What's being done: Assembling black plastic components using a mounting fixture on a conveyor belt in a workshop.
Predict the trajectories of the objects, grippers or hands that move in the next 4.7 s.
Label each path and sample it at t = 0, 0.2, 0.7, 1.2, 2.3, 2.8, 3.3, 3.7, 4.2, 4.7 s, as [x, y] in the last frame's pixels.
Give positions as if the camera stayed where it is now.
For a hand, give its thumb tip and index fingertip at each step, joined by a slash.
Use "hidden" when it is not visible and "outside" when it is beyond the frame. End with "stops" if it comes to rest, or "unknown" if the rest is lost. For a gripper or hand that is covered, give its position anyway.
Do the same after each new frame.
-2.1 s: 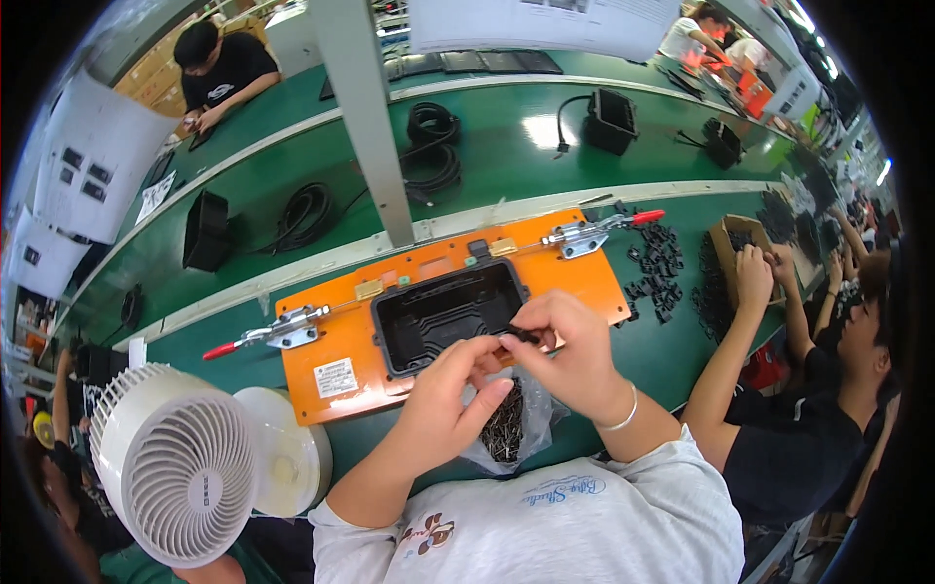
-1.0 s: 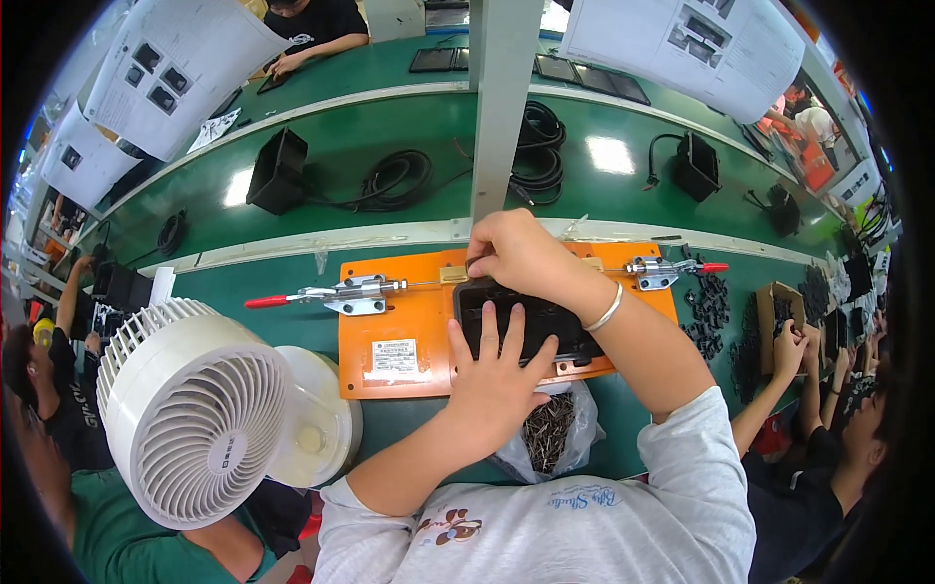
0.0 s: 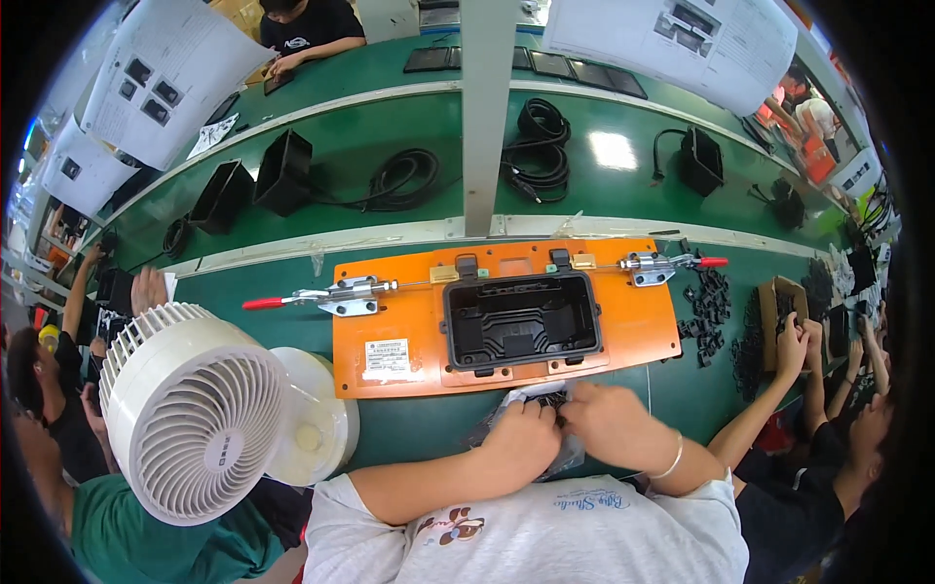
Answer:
red-handled toggle clamp lever: [264, 304] [264, 304] [264, 304] [264, 304] [264, 304] [266, 295] [256, 254] [387, 276] [387, 280] [326, 269]
left hand: [540, 447]/[541, 438] [531, 445]/[530, 441] [539, 441]/[541, 435] [439, 312]/[439, 310] [300, 284]/[265, 296] [266, 267]/[260, 284] [257, 224]/[271, 245] [398, 260]/[381, 280] [400, 274]/[386, 286] [349, 247]/[334, 258]
right hand: [572, 425]/[572, 418] [559, 437]/[562, 431] [565, 438]/[569, 430] [598, 263]/[601, 259] [465, 297]/[461, 238] [468, 295]/[470, 248] [466, 295]/[471, 250] [471, 302]/[474, 254] [477, 314]/[473, 257] [683, 274]/[694, 250]

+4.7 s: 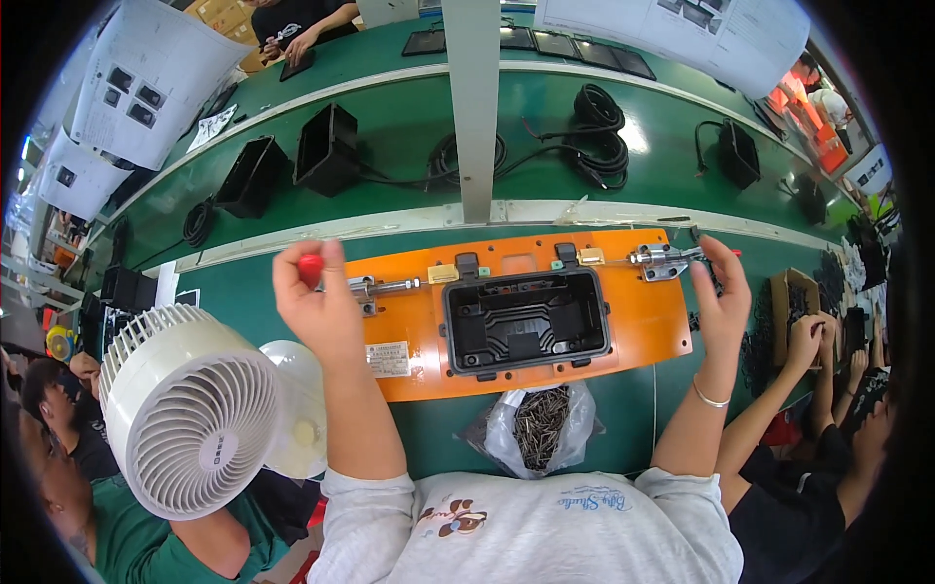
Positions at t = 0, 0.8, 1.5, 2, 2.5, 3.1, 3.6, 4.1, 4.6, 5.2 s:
black plastic housing box: [526, 321] [526, 321] [526, 321] [526, 321] [526, 321] [538, 331] [548, 327] [550, 299] [620, 161] [663, 190]
red-handled toggle clamp lever: [311, 267] [280, 291] [258, 308] stops
red-handled toggle clamp lever: [726, 254] [740, 238] [730, 231] [730, 242] [729, 253] stops
small black plastic latch clip: [466, 264] [466, 264] [466, 264] [466, 264] [466, 264] [492, 262] [479, 271] [431, 219] hidden hidden
left hand: [341, 240]/[327, 250] [402, 243]/[391, 237] [554, 286]/[542, 226] [559, 281]/[552, 225] [301, 212]/[301, 218] [484, 348]/[447, 357] [479, 347]/[436, 365] [424, 284]/[432, 267] [543, 165]/[543, 173] [446, 173]/[438, 184]
right hand: [693, 266]/[706, 241] [774, 220]/[758, 223] [746, 186]/[747, 214] [615, 239]/[628, 239] [728, 252]/[736, 251] [617, 288]/[633, 283] [644, 288]/[669, 286] [688, 341]/[699, 320] [694, 358]/[701, 319] [681, 367]/[688, 300]

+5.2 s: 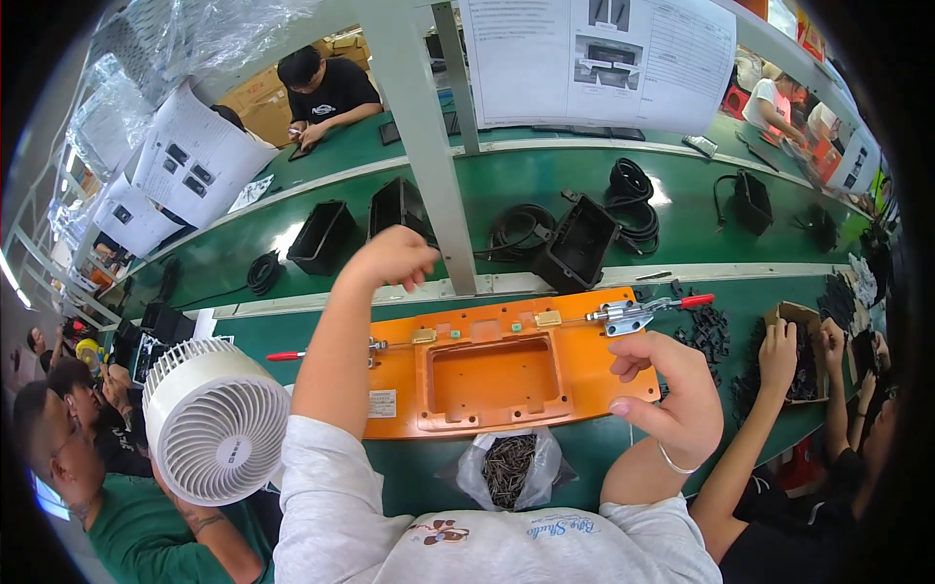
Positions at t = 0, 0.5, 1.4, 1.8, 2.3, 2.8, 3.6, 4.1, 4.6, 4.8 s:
black plastic housing box: [396, 210] [402, 224] [481, 387] [480, 376] [486, 368] [492, 373] [482, 370] stops
small black plastic latch clip: hidden hidden hidden hidden hidden hidden [679, 367] [682, 370] [527, 395] [510, 387]
small black plastic latch clip: hidden hidden hidden hidden hidden hidden hidden hidden [507, 404] [477, 390]
left hand: [432, 254]/[428, 264] [408, 227]/[390, 235] [451, 432]/[446, 421] [447, 432]/[438, 417] [449, 418]/[437, 402] [450, 419]/[441, 402] [453, 421]/[440, 401] [440, 415]/[434, 403] [498, 409]/[511, 397] [478, 401]/[474, 387]
right hand: [613, 410]/[617, 349] [604, 415]/[615, 346] [544, 440]/[530, 397] [541, 420]/[532, 403] [536, 410]/[525, 395] [520, 421]/[518, 399] [670, 369]/[684, 360] [683, 368]/[689, 363] [522, 407]/[515, 389] [513, 392]/[497, 368]

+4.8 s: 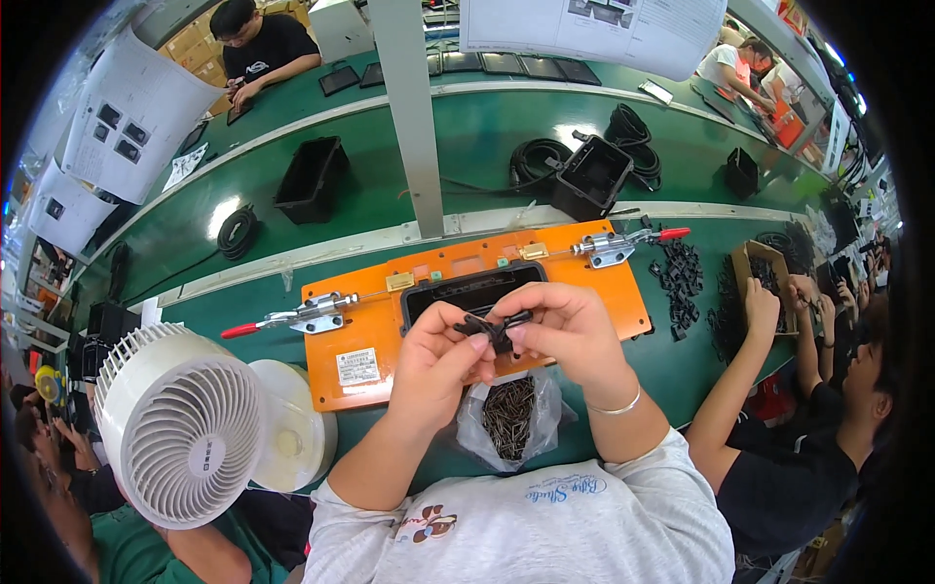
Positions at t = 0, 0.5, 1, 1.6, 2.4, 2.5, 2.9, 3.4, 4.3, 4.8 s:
small black plastic latch clip: [513, 320] [498, 310] [479, 339] [547, 300] [513, 250] stops
small black plastic latch clip: [476, 327] [469, 320] [455, 333] [438, 311] [349, 279] [347, 283] [383, 290] [424, 268] [414, 273] hidden
left hand: [480, 340]/[472, 325] [465, 327]/[466, 313] [463, 344]/[456, 332] [440, 317]/[439, 306] [344, 295]/[340, 273] [342, 294]/[338, 269] [381, 297]/[372, 278] [426, 265]/[421, 257] [423, 273]/[410, 268] [422, 273]/[416, 253]
right hand: [515, 326]/[496, 301] [507, 316]/[501, 294] [483, 343]/[475, 308] [553, 286]/[550, 283] [517, 251]/[517, 241] [515, 248]/[515, 237] [515, 254]/[518, 218] [490, 345]/[495, 328] [489, 345]/[496, 333] [499, 376]/[502, 361]

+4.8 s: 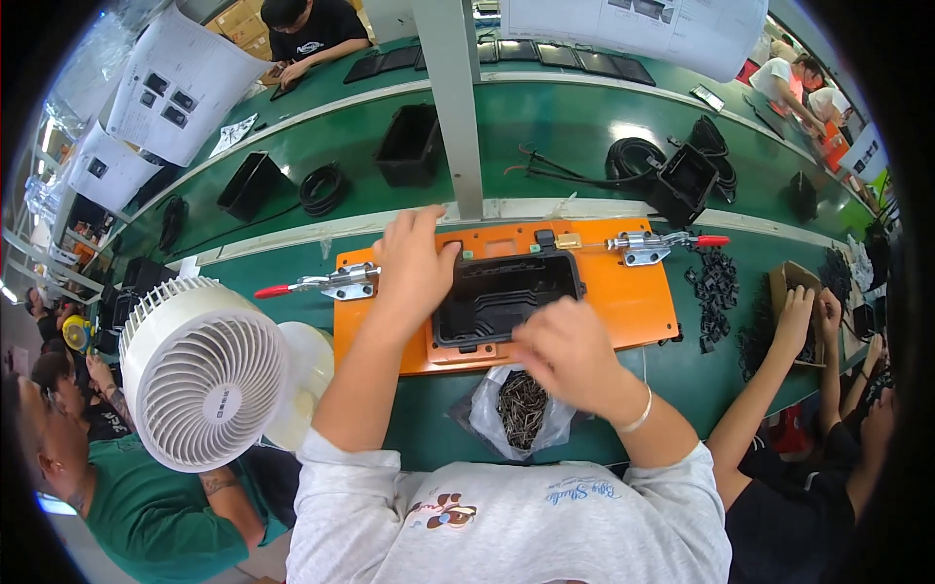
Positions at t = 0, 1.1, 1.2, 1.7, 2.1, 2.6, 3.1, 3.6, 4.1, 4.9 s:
red-handled toggle clamp lever: [711, 241] [711, 241] [711, 241] [711, 241] [711, 241] [711, 241] [724, 231] [613, 226] [722, 227] [714, 248]
left hand: [459, 254]/[455, 233] [515, 416]/[516, 406] [514, 414]/[515, 404] [515, 416]/[517, 409] [446, 279]/[446, 274] [474, 256]/[472, 238] [555, 266]/[548, 223] [552, 263]/[547, 222] [426, 265]/[406, 238] [299, 260]/[276, 281]
right hand: [522, 363]/[526, 349] [591, 251]/[591, 242] [583, 250]/[584, 240] [611, 269]/[611, 241] [693, 256]/[699, 243] [720, 251]/[714, 243] [752, 204]/[731, 206] [588, 225]/[586, 206] [702, 195]/[717, 178] [471, 279]/[458, 217]

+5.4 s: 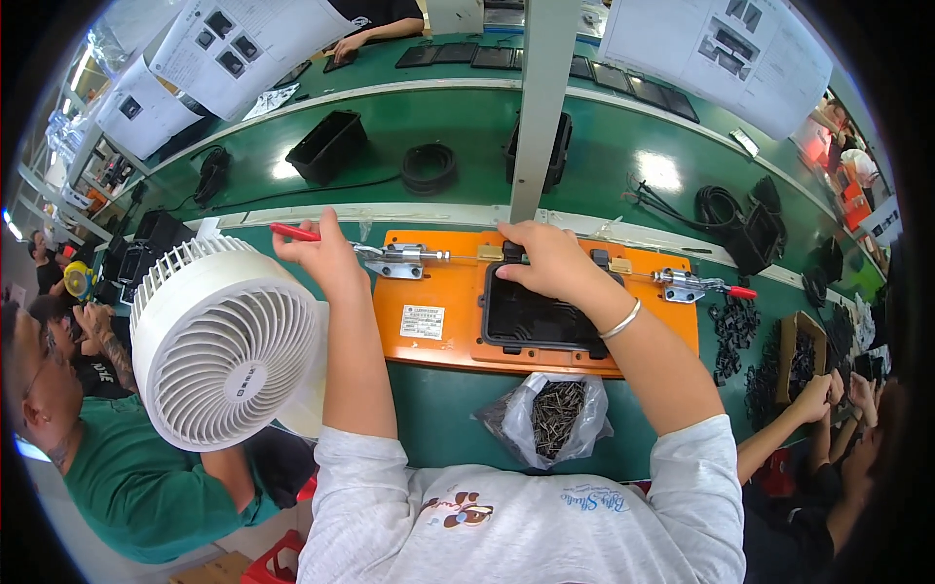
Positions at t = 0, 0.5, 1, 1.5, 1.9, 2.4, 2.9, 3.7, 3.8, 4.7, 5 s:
black plastic housing box: [544, 314] [544, 314] [544, 314] [544, 314] [544, 314] [544, 314] [573, 307] [584, 304] [594, 303] [693, 187] [697, 175]
red-handled toggle clamp lever: [295, 232] [403, 244] [344, 251] [310, 255] [306, 262] [320, 257] stops
small black plastic latch clip: [599, 258] [599, 258] [599, 258] [599, 258] [599, 258] [599, 258] [599, 258] [670, 236] [679, 237] hidden hidden
left hand: [326, 206]/[289, 224] [496, 207]/[478, 238] [320, 171]/[311, 172] [352, 216]/[336, 235] [350, 225]/[346, 246] [396, 243]/[366, 238] [516, 304]/[494, 295] [531, 331]/[499, 341] [523, 316]/[491, 325] [527, 300]/[504, 286] [536, 311]/[514, 284]
right hand: [500, 273]/[503, 234] [500, 276]/[502, 238] [498, 275]/[506, 229] [512, 292]/[504, 230] [519, 297]/[507, 237] [537, 294]/[527, 227] [627, 307]/[650, 292] [652, 287]/[667, 284] [662, 291]/[682, 295] [704, 201]/[720, 204] [614, 209]/[610, 175]

